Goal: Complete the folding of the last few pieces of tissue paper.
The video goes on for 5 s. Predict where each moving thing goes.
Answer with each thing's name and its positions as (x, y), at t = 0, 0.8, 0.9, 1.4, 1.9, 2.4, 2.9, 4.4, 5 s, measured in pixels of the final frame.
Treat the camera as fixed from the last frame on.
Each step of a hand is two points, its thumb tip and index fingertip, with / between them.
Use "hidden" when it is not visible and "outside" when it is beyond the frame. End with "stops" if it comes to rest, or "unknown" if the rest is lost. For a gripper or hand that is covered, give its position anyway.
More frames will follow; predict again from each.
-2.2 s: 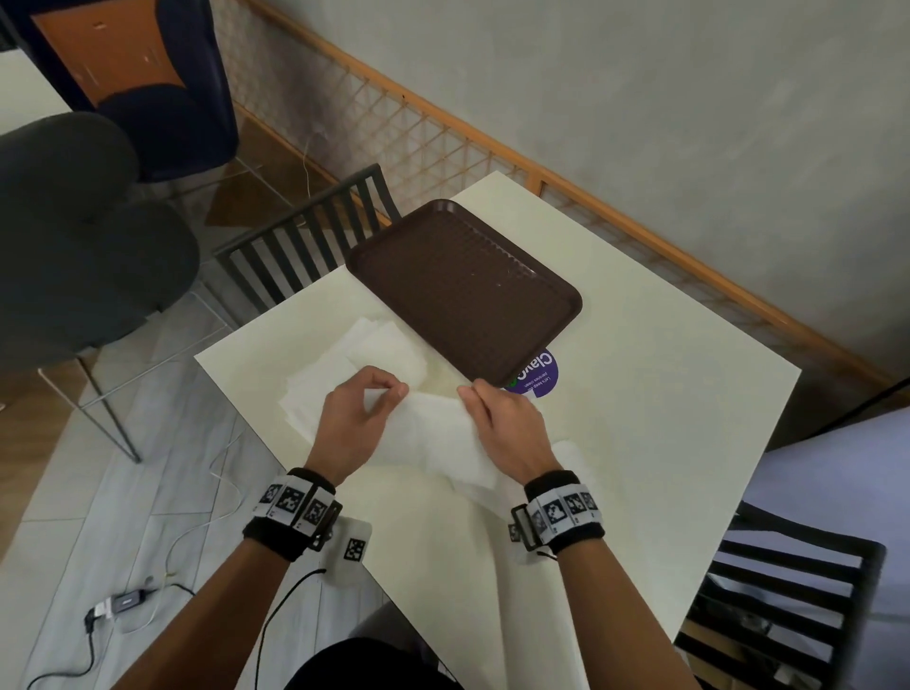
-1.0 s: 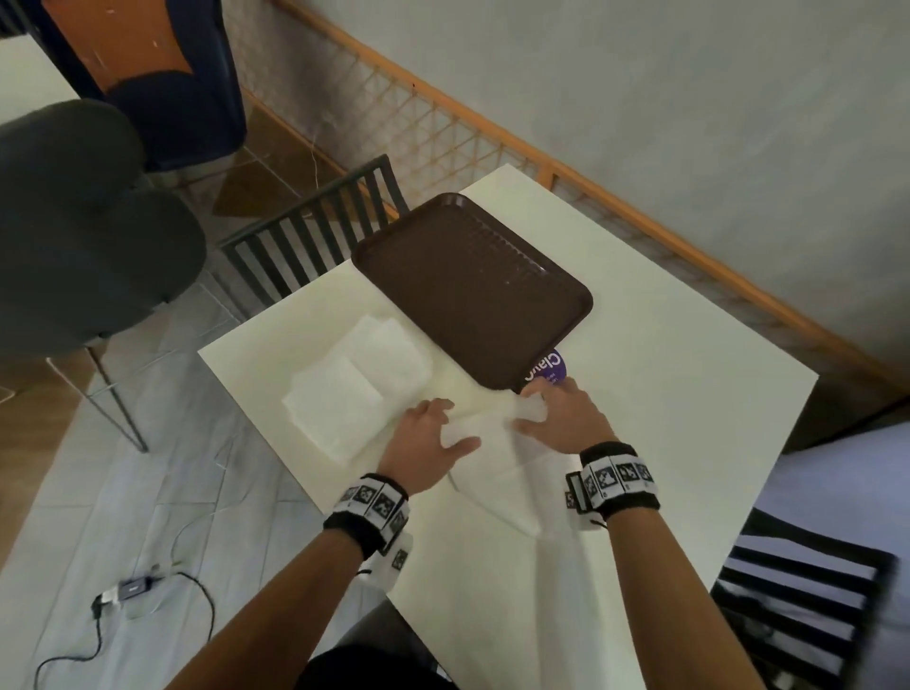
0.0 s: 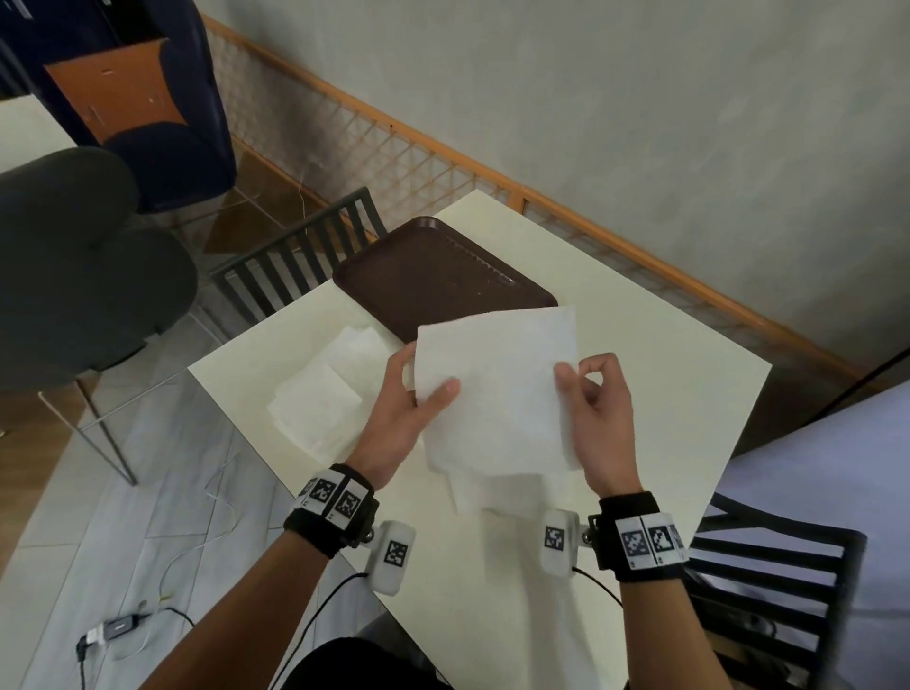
white tissue sheet: (498, 391) (462, 426) (453, 424) (325, 380) (309, 362) hidden hidden hidden hidden
white tissue sheet: (500, 492) (500, 492) (500, 492) (500, 492) (500, 492) (454, 435) (485, 449) (457, 438) (456, 410)
left hand: (451, 378)/(427, 346) (438, 417)/(436, 405) (431, 418)/(429, 410) (366, 391)/(351, 392) (290, 396)/(285, 398) (416, 432)/(405, 427) (488, 464)/(488, 430) (423, 426)/(397, 430) (408, 385)/(391, 404)
right hand: (565, 368)/(581, 385) (506, 406)/(518, 393) (476, 432)/(501, 400) (420, 405)/(429, 417) (384, 353)/(380, 353) (497, 438)/(506, 413) (505, 448)/(507, 445) (489, 436)/(518, 424) (506, 406)/(521, 401)

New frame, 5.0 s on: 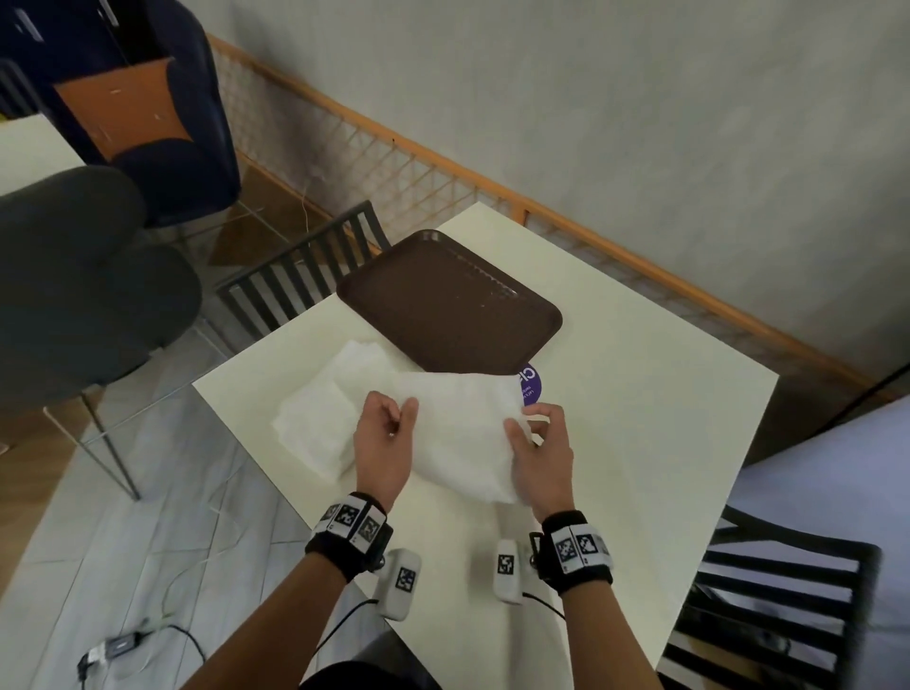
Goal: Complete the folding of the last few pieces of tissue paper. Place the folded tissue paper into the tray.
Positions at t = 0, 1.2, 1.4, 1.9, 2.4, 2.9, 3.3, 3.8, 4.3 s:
white tissue sheet: (464, 430) (435, 448) (440, 476) (353, 460) (263, 358) hidden hidden hidden hidden
stack of folded white tissues: (333, 407) (333, 407) (333, 407) (333, 407) (333, 407) (336, 395) (342, 394) (347, 376) (346, 363)
left hand: (413, 401)/(397, 420) (449, 456)/(428, 465) (460, 460)/(448, 455) (357, 459)/(343, 429) (312, 409)/(308, 399) (320, 406)/(308, 386) (343, 424)/(316, 404) (314, 384)/(313, 349) (334, 390)/(320, 342)
right hand: (512, 421)/(527, 415) (476, 435)/(477, 448) (461, 434)/(454, 440) (433, 411)/(443, 381) (391, 385)/(404, 386) (396, 372)/(395, 351) (355, 398)/(390, 352) (395, 398)/(407, 381) (373, 400)/(419, 353)

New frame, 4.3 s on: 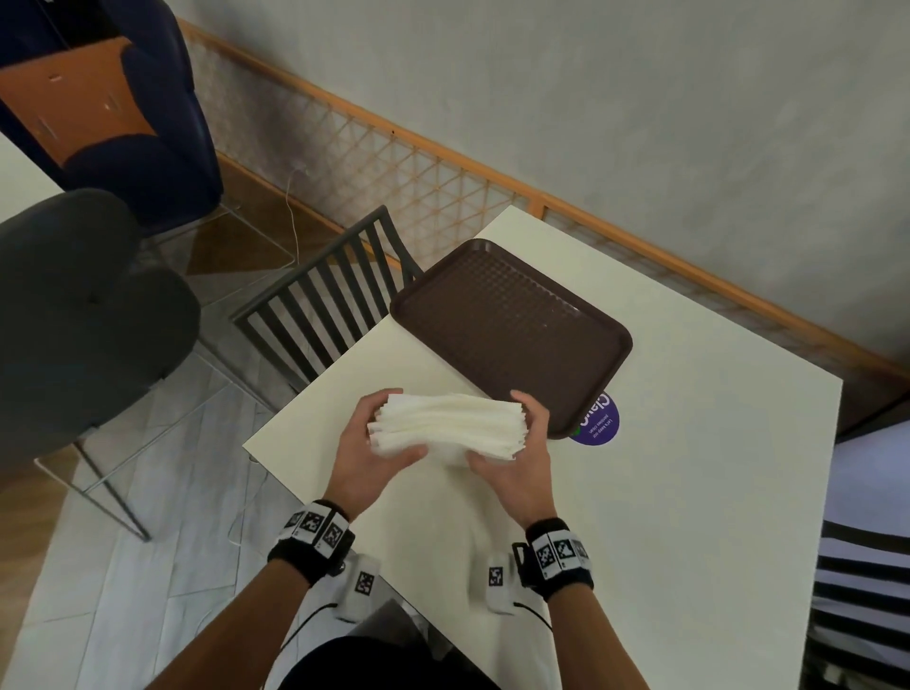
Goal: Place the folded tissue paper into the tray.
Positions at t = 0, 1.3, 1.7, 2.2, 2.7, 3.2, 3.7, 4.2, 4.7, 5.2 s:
stack of folded white tissues: (448, 427) (459, 396) (466, 409) (472, 406) (456, 412) (446, 426) (439, 426) (430, 382) (452, 387) (456, 361)
left hand: (427, 453)/(402, 397) (450, 432)/(433, 380) (461, 437)/(461, 396) (428, 420)/(419, 394) (435, 445)/(441, 391) (416, 438)/(413, 407) (419, 443)/(423, 409) (428, 408)/(415, 377) (440, 419)/(427, 368) (445, 369)/(441, 342)
right hand: (466, 456)/(511, 400) (472, 421)/(494, 384) (476, 410)/(489, 388) (500, 426)/(543, 381) (462, 444)/(472, 388) (484, 450)/(494, 408) (427, 441)/(448, 384) (445, 405)/(452, 377) (460, 404)/(488, 367) (469, 415)/(481, 392)

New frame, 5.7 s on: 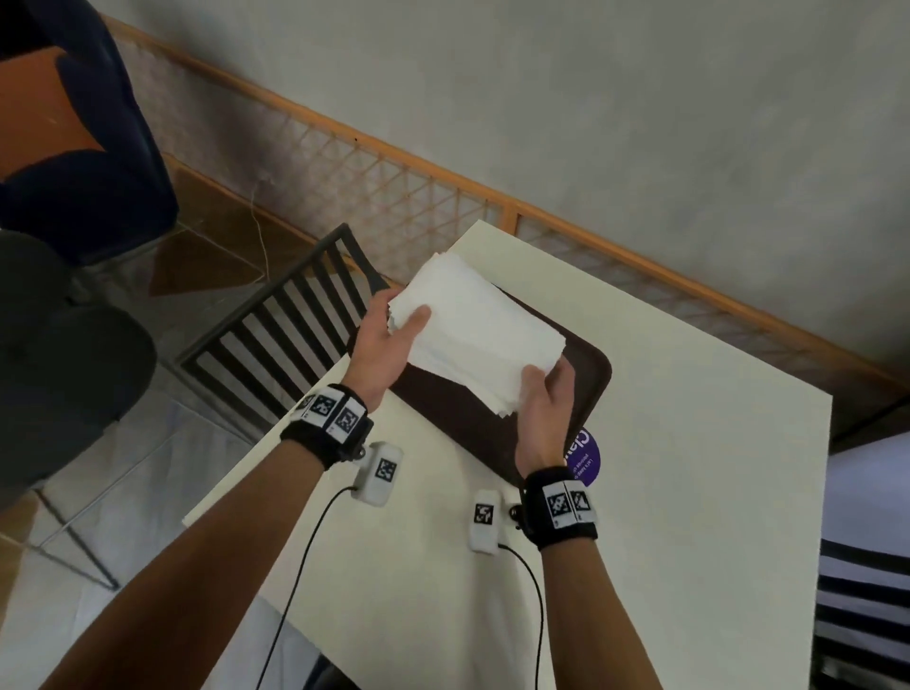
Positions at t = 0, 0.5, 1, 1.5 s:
left hand: (425, 305)/(411, 292) (463, 356)/(458, 282) (426, 361)/(477, 311) (416, 356)/(478, 302)
right hand: (527, 374)/(541, 352) (474, 355)/(546, 323) (470, 382)/(510, 331) (471, 391)/(513, 339)

